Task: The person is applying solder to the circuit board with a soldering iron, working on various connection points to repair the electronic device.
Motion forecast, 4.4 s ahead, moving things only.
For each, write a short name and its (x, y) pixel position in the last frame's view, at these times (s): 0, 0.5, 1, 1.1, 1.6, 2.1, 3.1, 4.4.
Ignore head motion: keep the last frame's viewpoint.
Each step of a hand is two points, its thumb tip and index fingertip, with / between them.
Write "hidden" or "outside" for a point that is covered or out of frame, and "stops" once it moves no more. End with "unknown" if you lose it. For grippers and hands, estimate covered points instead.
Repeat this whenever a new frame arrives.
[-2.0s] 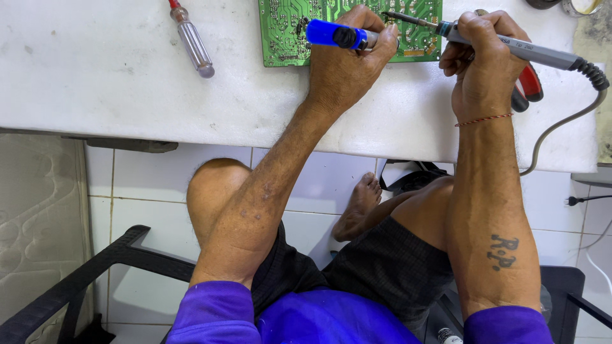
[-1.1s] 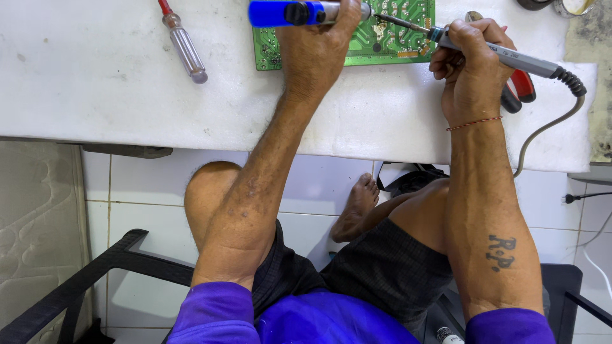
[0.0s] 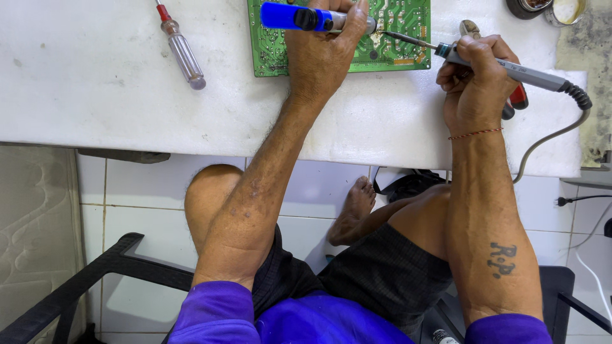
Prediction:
blue and silver desoldering pump: (316, 20) (319, 23) (319, 22) (321, 23) (312, 26) (315, 30) (319, 32) (320, 34)
gray corded soldering iron: (488, 63) (485, 64) (484, 69) (478, 78) (477, 103) (415, 124) (434, 114) (432, 116)
left hand: (364, 4)/(360, 10) (366, 10)/(359, 20) (366, 12)/(359, 20) (365, 12)/(358, 21) (357, 7)/(352, 16) (356, 7)/(350, 24) (360, 13)/(354, 27) (361, 12)/(354, 27)
right hand: (464, 42)/(469, 63) (460, 41)/(468, 65) (454, 50)/(464, 70) (451, 54)/(454, 69) (465, 77)/(467, 80) (396, 96)/(412, 89) (417, 87)/(426, 84) (415, 88)/(422, 86)

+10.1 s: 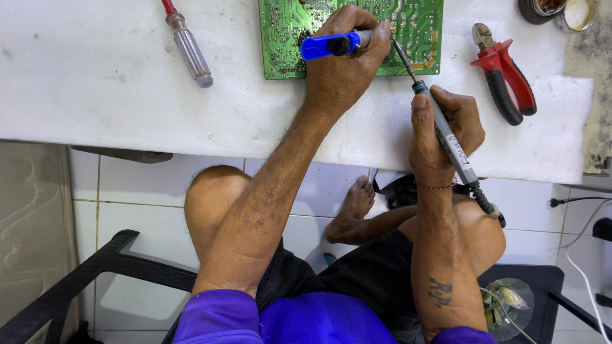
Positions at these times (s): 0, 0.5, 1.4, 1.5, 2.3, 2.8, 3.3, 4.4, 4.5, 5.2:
blue and silver desoldering pump: (341, 44) (342, 45) (344, 46) (344, 46) (347, 48) (349, 50) (351, 51) (344, 46) (344, 47) (330, 38)
gray corded soldering iron: (442, 125) (442, 124) (442, 125) (442, 125) (443, 124) (444, 125) (444, 124) (452, 122) (452, 122) (483, 103)
left hand: (386, 22)/(376, 36) (386, 23)/(376, 36) (387, 23)/(377, 37) (387, 24)/(377, 35) (389, 26)/(377, 37) (390, 27)/(377, 36) (391, 28)/(378, 35) (388, 24)/(378, 36) (387, 25)/(378, 37) (373, 28)/(356, 53)
right hand: (424, 97)/(433, 93) (423, 96)/(434, 92) (425, 96)/(433, 93) (425, 95)/(433, 93) (426, 95)/(434, 95) (427, 95)/(434, 94) (426, 96)/(435, 93) (432, 92)/(438, 90) (432, 91)/(438, 91) (458, 75)/(459, 87)

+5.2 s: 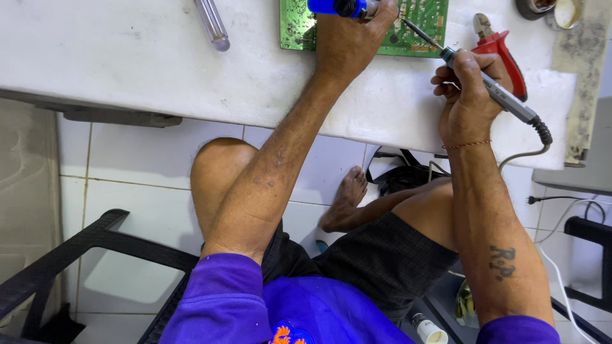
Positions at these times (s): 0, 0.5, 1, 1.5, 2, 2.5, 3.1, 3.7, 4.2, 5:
blue and silver desoldering pump: (348, 8) (341, 13) (350, 13) (350, 14) (351, 14) (351, 15) (353, 16) stops
gray corded soldering iron: (483, 81) (476, 83) (474, 83) (466, 90) (468, 91) (470, 90) (470, 95) (468, 90) stops
left hand: outside/(372, 24) outside/(385, 2) outside/(395, 2) outside/(388, 5) outside/(387, 9) stops
right hand: (461, 54)/(462, 66) (457, 58)/(460, 68) (458, 57)/(458, 67) (450, 63)/(449, 63) (450, 65)/(451, 63) (453, 63)/(451, 64) (452, 68)/(450, 70) (452, 63)/(451, 63) stops

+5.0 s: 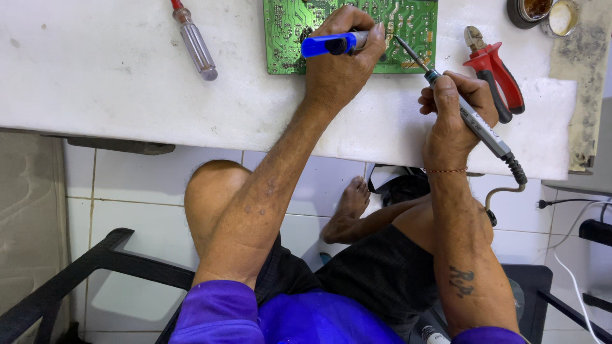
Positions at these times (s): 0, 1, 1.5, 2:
gray corded soldering iron: (463, 106) (469, 102) (477, 96) (483, 86)
right hand: (446, 79)/(444, 81) (446, 73)/(446, 79) (456, 67)/(455, 79) (455, 65)/(460, 76)

